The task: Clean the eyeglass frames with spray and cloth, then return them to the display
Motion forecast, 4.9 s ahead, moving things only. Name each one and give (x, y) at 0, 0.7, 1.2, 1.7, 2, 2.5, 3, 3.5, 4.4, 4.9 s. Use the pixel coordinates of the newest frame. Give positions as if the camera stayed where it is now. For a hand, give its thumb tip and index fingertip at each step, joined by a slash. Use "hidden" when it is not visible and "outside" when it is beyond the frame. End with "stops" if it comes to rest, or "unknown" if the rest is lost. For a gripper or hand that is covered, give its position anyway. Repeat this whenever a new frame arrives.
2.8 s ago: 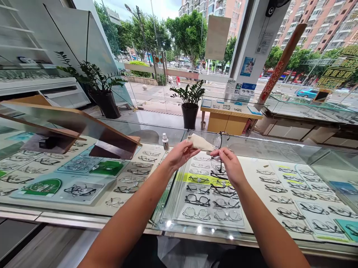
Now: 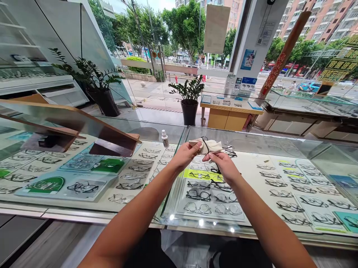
beige cleaning cloth: (207, 146) (209, 146) (208, 145) (202, 158) (199, 165) (198, 173) (206, 160) (207, 159) (211, 161) (207, 158)
black-framed eyeglasses: (209, 153) (210, 152) (207, 152) (206, 147) (206, 161) (197, 156) (203, 144) (206, 149) (208, 147) (220, 141)
right hand: (208, 153)/(205, 161) (208, 154)/(203, 161) (204, 155)/(200, 161) (210, 165)/(208, 170) (216, 166)/(215, 170) (206, 162)/(199, 168) (204, 146)/(204, 149) (208, 149)/(209, 152) (211, 147)/(211, 150) (222, 137)/(221, 140)

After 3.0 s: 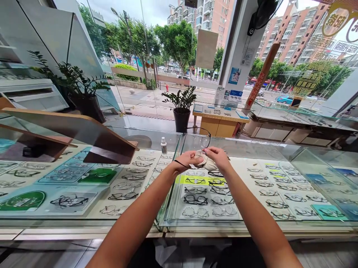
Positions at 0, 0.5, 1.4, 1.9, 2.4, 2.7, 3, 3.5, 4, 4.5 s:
beige cleaning cloth: (206, 162) (206, 162) (209, 163) (206, 161) (202, 159) (205, 161) (205, 159) (205, 152) (206, 158) (206, 157)
black-framed eyeglasses: (202, 149) (205, 153) (207, 151) (217, 145) (207, 162) (205, 160) (202, 155) (205, 140) (210, 146) (212, 146)
right hand: (203, 150)/(203, 153) (206, 152)/(207, 156) (209, 151)/(209, 154) (219, 142)/(218, 144) (213, 154)/(215, 157) (208, 151)/(209, 153) (207, 147)/(207, 148) (208, 141)/(209, 144) (208, 148)/(207, 149) (211, 148)/(209, 151)

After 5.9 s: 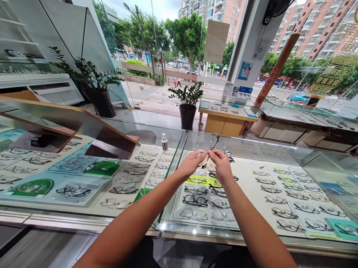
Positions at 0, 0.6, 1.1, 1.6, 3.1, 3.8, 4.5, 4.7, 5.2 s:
beige cleaning cloth: (204, 158) (204, 156) (207, 156) (206, 158) (199, 150) (184, 152) (184, 152) (184, 152) hidden
black-framed eyeglasses: (210, 147) (211, 149) (210, 142) (210, 143) (225, 150) (222, 148) (217, 150) (215, 155) (211, 159)
left hand: (208, 153)/(210, 155) (208, 153)/(208, 157) (207, 154)/(204, 156) (208, 154)/(204, 157) (194, 144)/(195, 148) (207, 153)/(206, 150) (204, 154)/(210, 150) (204, 155)/(212, 151) (197, 150)/(198, 138)

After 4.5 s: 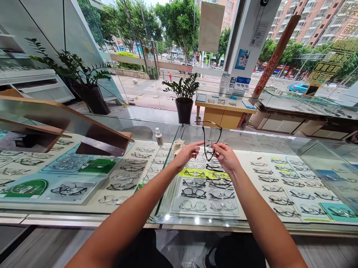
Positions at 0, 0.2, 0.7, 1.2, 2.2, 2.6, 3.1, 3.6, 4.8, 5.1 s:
black-framed eyeglasses: (212, 143) (210, 148) (206, 152) (206, 151) (209, 155) (208, 143) (218, 97) (217, 97) (215, 98) (214, 99)
left hand: (199, 147)/(206, 143) (199, 149)/(207, 144) (191, 143)/(193, 131) (198, 145)/(200, 142) (201, 158)/(203, 139) (201, 149)/(199, 135) (203, 100)/(191, 79) (202, 105)/(187, 83) (203, 107)/(187, 80) (204, 108)/(187, 81)
right hand: (213, 146)/(213, 146) (210, 148)/(209, 149) (204, 154)/(205, 156) (204, 154)/(206, 155) (208, 157)/(209, 160) (218, 149)/(214, 143) (234, 108)/(241, 93) (228, 114)/(240, 94) stops

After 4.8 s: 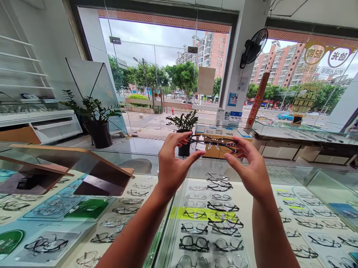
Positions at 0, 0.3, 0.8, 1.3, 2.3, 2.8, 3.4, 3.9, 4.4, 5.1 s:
black-framed eyeglasses: (213, 144) (212, 144) (212, 145) (213, 145) (214, 147) (215, 156) (215, 149) (214, 158) (227, 193) (226, 194)
black-framed eyeglasses: (218, 176) (218, 176) (218, 176) (218, 176) (218, 176) (218, 176) (218, 176) (218, 176) (218, 176) (227, 176)
left hand: (205, 151)/(193, 133) (206, 152)/(193, 134) (207, 153)/(193, 134) (207, 154)/(194, 135) (207, 154)/(197, 136) (211, 165)/(211, 143) (216, 155)/(215, 155) (210, 158)/(210, 160) (223, 188)/(221, 192) (222, 187)/(222, 189)
right hand: (226, 155)/(232, 138) (226, 155)/(231, 138) (226, 155)/(230, 139) (226, 155)/(231, 139) (227, 158)/(233, 145) (222, 159)/(220, 160) (215, 154)/(215, 157) (230, 162)/(229, 160) (248, 175)/(248, 173) (245, 176)/(244, 174)

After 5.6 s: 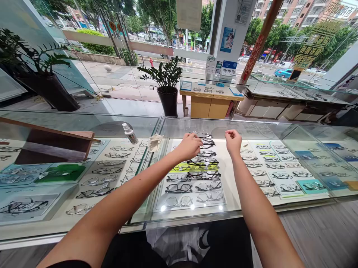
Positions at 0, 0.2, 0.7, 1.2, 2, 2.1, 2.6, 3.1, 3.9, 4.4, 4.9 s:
black-framed eyeglasses: (201, 136) (201, 137) (194, 117) (138, 129) (146, 146) (147, 147) (154, 144) (156, 145) (155, 147) (136, 141) (117, 145)
left hand: (199, 147)/(202, 149) (199, 146)/(202, 149) (193, 127)/(199, 124) (174, 141)/(178, 128) (174, 138)/(176, 137) (175, 138)/(177, 138) (176, 139)/(177, 139) (176, 139)/(177, 140) (169, 135)/(171, 135) (160, 130)/(162, 131) (161, 134)/(163, 133)
right hand: (226, 135)/(225, 134) (226, 135)/(225, 134) (225, 132)/(225, 132) (179, 133)/(179, 134) (181, 139)/(182, 142) (182, 139)/(182, 142) (182, 139)/(182, 142) (182, 140)/(183, 143) (186, 139)/(188, 141) (188, 136)/(189, 142) (170, 152)/(167, 135)

